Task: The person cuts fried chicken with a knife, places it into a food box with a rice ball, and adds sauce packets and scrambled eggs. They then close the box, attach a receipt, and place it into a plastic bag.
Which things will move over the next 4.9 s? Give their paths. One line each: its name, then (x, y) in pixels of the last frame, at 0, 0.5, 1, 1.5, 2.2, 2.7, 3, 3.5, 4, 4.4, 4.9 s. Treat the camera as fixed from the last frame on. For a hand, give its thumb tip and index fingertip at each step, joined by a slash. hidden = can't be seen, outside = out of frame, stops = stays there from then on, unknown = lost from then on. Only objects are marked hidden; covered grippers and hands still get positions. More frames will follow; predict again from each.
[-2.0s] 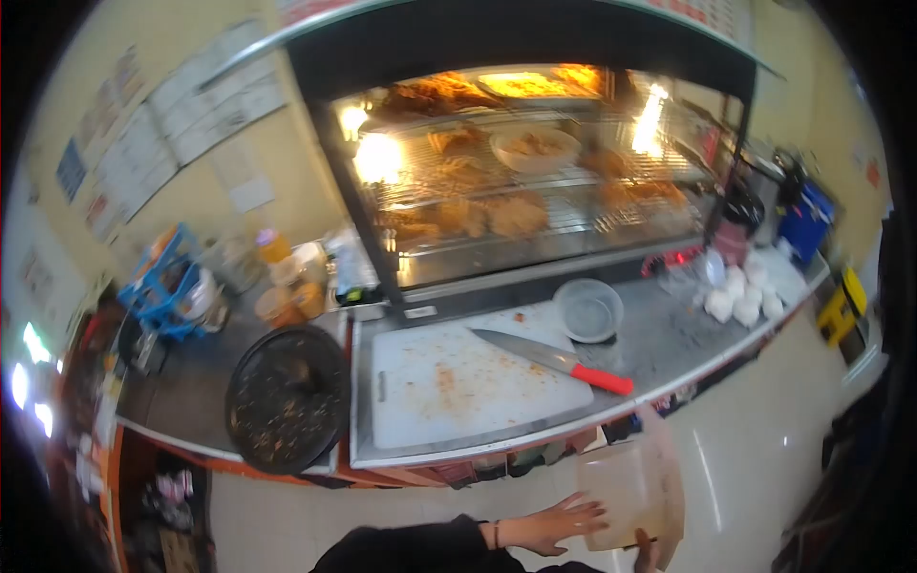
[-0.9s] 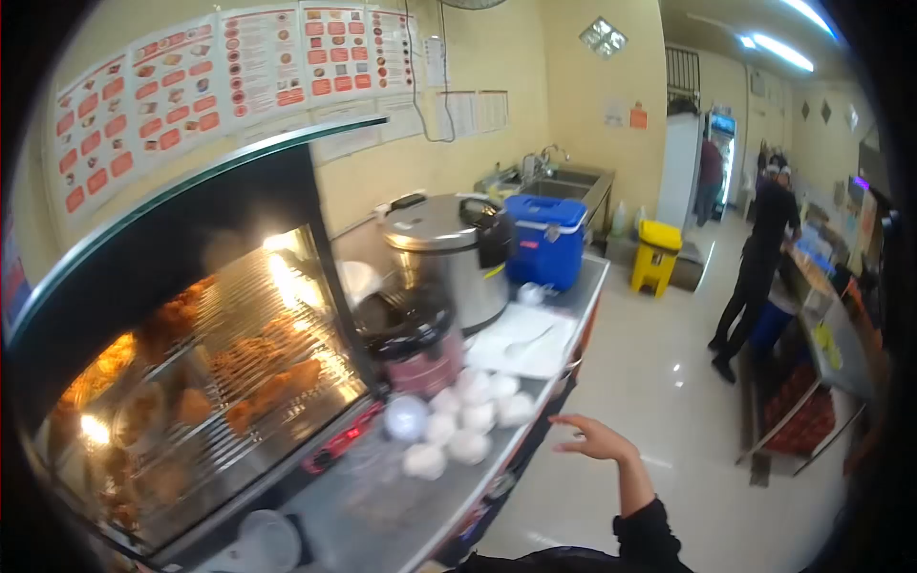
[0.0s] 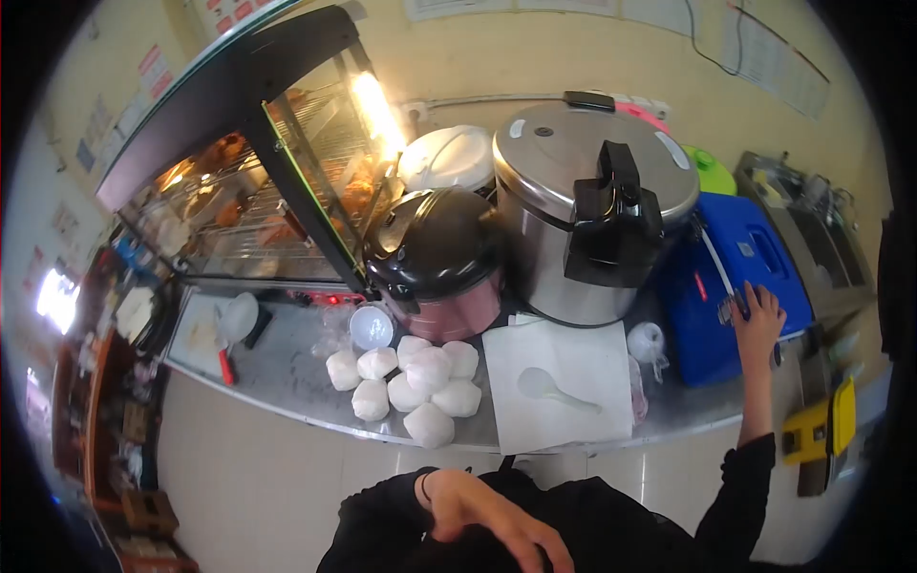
blue cooler lid: (754, 262) (818, 232) (829, 226) (820, 222) (787, 214) (754, 276) stops
paper-wrapped rice ball: hidden (738, 254) (738, 254) (743, 262) (757, 280) outside outside (178, 474) (113, 350) (138, 323) (128, 322)
sliding glass door of the food warmer: (244, 215) (244, 215) (244, 215) (244, 215) (244, 215) (244, 215) (235, 218) (261, 202) (251, 221) (212, 220) (212, 220)
right hand: (738, 308)/(751, 283) (850, 219)/(851, 207) (858, 232)/(858, 216) (847, 233)/(846, 216) (814, 264)/(814, 232) (421, 397)/(411, 355) (282, 249)/(284, 209) (300, 214)/(308, 196) (252, 236)/(259, 216) (186, 284)/(184, 275) (166, 297)/(164, 290)

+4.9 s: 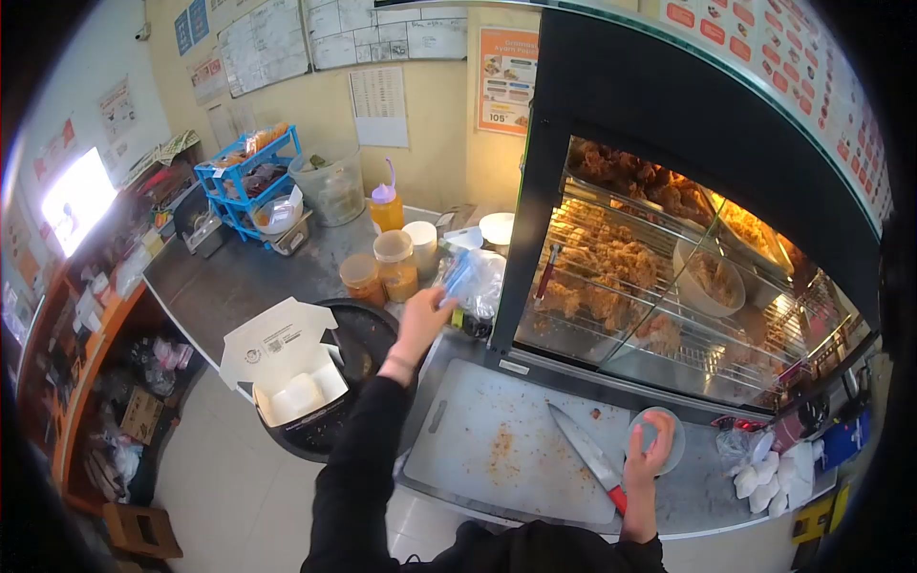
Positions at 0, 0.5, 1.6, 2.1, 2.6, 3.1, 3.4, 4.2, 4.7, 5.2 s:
clear plastic glove: (461, 275) (443, 318) (679, 439) (737, 467) (744, 478) (768, 426) (800, 413) (818, 381) (805, 291) (800, 283)
left hand: (452, 302)/(439, 291) (432, 296)/(432, 278) (642, 411)/(639, 409) (734, 490)/(732, 472) (736, 468)/(735, 467) (747, 445)/(751, 438) (806, 414)/(804, 405) (828, 369)/(827, 342) (824, 265)/(818, 238) (822, 254)/(811, 224)
right hand: (640, 430)/(648, 419) (625, 455)/(641, 440) (698, 475)/(690, 470) (740, 472)/(742, 476) (750, 467)/(752, 469) (762, 464)/(763, 461) (776, 467)/(778, 457) (791, 467)/(797, 452) (774, 499)/(776, 491) (773, 507)/(772, 504)

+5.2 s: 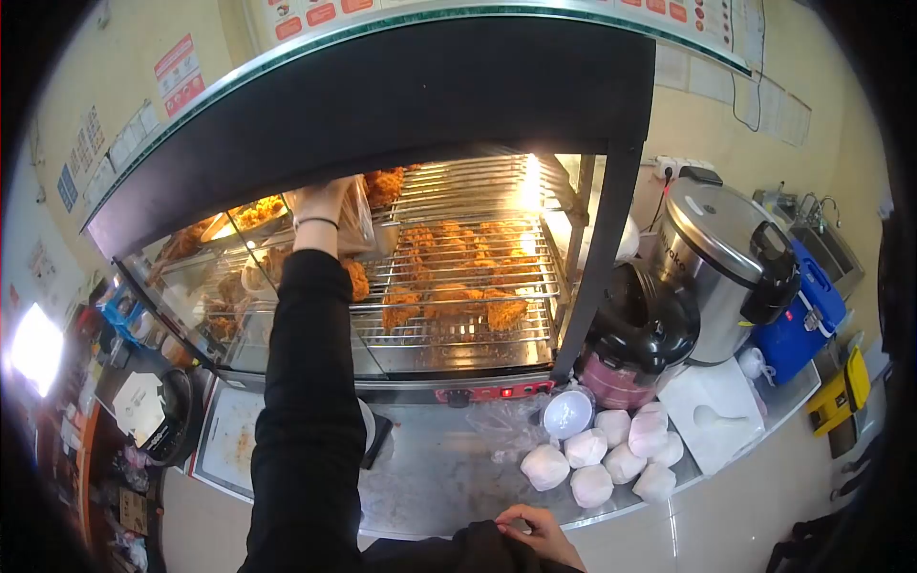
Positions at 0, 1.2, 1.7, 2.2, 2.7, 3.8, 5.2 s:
red-handled knife: (306, 461) (306, 461) (294, 446) (248, 464) (259, 470) (262, 465) (263, 453)
sliding glass door of the food warmer: (272, 286) (383, 278) (418, 288) stops
clear plastic glove: (332, 212) (228, 499) (226, 466) (187, 446) (225, 439) (226, 431) (234, 422)
fried chicken piece: hidden (245, 476) (267, 456) (273, 461) stops
left hand: (350, 151)/(318, 137) (238, 481)/(212, 470) (241, 461)/(225, 434) (196, 439)/(190, 422) (237, 432)/(237, 413) (238, 425)/(238, 407) (245, 415)/(248, 400)
right hand: (498, 528)/(497, 522) (411, 323)/(417, 315) (312, 491)/(317, 477) (267, 484)/(272, 480) (275, 489)/(276, 484) (275, 478)/(279, 475) (277, 466)/(278, 462)

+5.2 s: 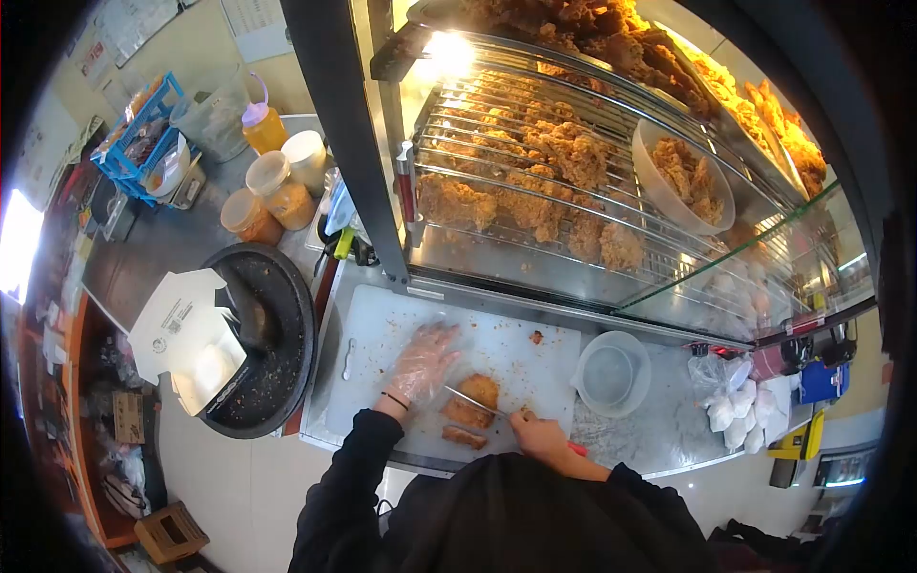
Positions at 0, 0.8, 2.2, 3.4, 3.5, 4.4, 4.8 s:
red-handled knife: (499, 414) (499, 392) (306, 385) (505, 399) (507, 399) (507, 399) hidden
clear plastic glove: (427, 365) (425, 347) (179, 389) (461, 446) hidden hidden hidden
fried chicken piece: (470, 408) (470, 408) (211, 341) (221, 331) stops
left hand: (457, 354)/(455, 326) (453, 339)/(450, 313) (211, 372)/(189, 345) (448, 432)/(464, 407) (456, 436)/(464, 414) (320, 519)/(305, 513) (188, 402)/(190, 404)
right hand: (517, 428)/(516, 421) (515, 406)/(517, 402) (303, 421)/(320, 427) (545, 427)/(555, 409) (625, 403)/(642, 386) (787, 329)/(798, 329) (217, 308)/(221, 289)

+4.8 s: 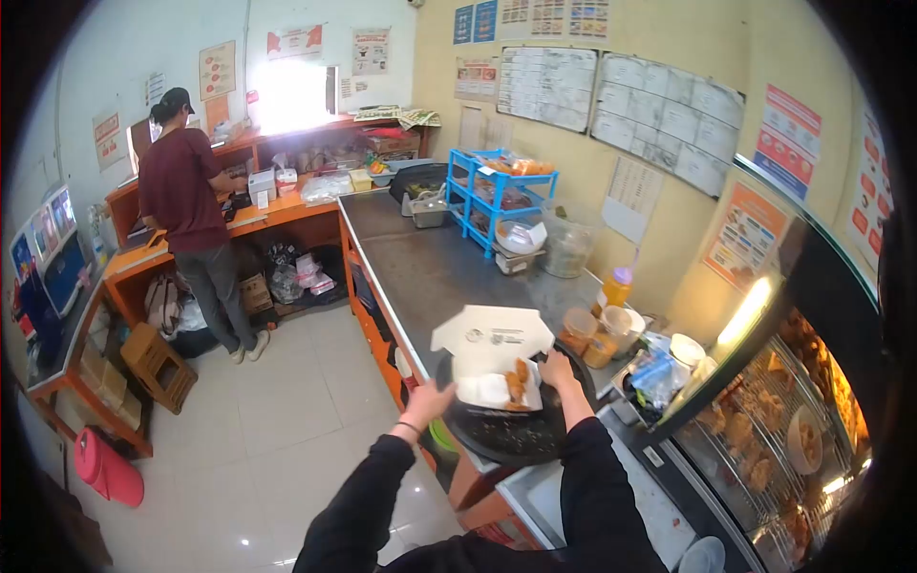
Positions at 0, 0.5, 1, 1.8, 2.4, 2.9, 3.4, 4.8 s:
white cardboard food box: (493, 362) (470, 324) (394, 259) (393, 224) (395, 208) stops
paper receipt: hidden hidden hidden hidden hidden (228, 133) (228, 133) (275, 143)
left hand: (453, 387)/(436, 387) (423, 346)/(418, 354) (365, 268)/(364, 275) (371, 226)/(378, 218) (368, 193)/(372, 186) (285, 214)/(286, 216) (242, 196)/(252, 194) (263, 210)/(270, 212)
right hand: (542, 363)/(550, 355) (514, 329)/(513, 328) (422, 257)/(422, 255) (400, 224)/(410, 225) (366, 170)/(367, 177) (291, 187)/(283, 193) (266, 194)/(263, 201) (277, 163)/(279, 162)

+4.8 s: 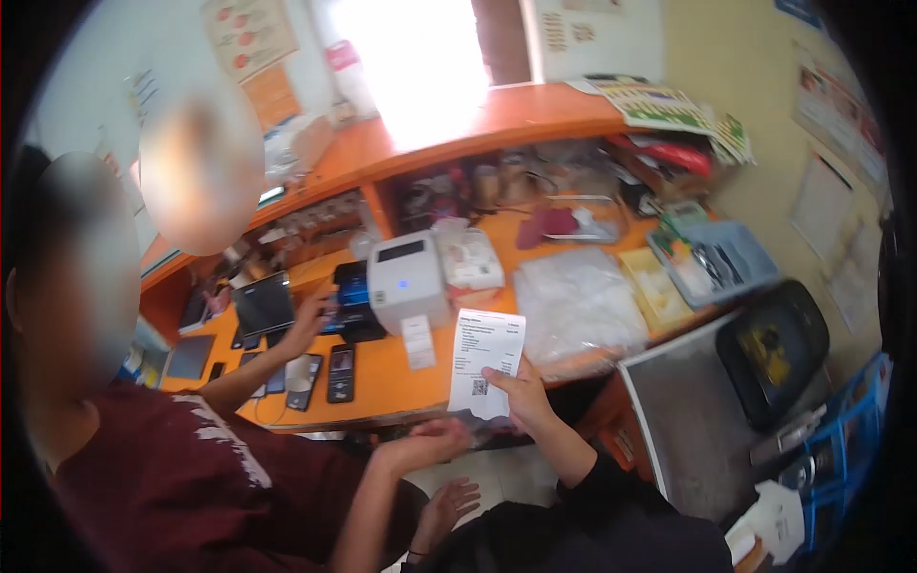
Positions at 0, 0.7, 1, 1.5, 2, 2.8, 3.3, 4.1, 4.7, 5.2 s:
white cardboard food box: (764, 527) (764, 527) (764, 527) (764, 527) (764, 527) (764, 527) (764, 527) (761, 540) stops
paper-wrapped rice ball: (692, 553) (692, 553) (692, 553) (692, 553) (692, 553) (692, 553) (692, 553) (692, 553) (686, 551) (671, 541)
paper receipt: (486, 364) (713, 501) (732, 479) (746, 467) stops
dark sauce packet: hidden hidden hidden hidden hidden (849, 445) (850, 445) hidden (765, 538) hidden
left hand: (447, 483)/(468, 480) (709, 479)/(725, 465) (729, 460)/(738, 454) (749, 444)/(758, 433) (737, 486)/(743, 473) (736, 508)/(743, 503) (741, 524)/(750, 520) (744, 545)/(753, 542) (750, 552)/(760, 537) (755, 550)/(761, 548)
right hand: (484, 372)/(485, 347) (686, 514)/(690, 506) (702, 552)/(699, 546) (819, 506)/(817, 506) (842, 464)/(844, 459) (836, 467)/(844, 455) (836, 469)/(844, 458) unknown

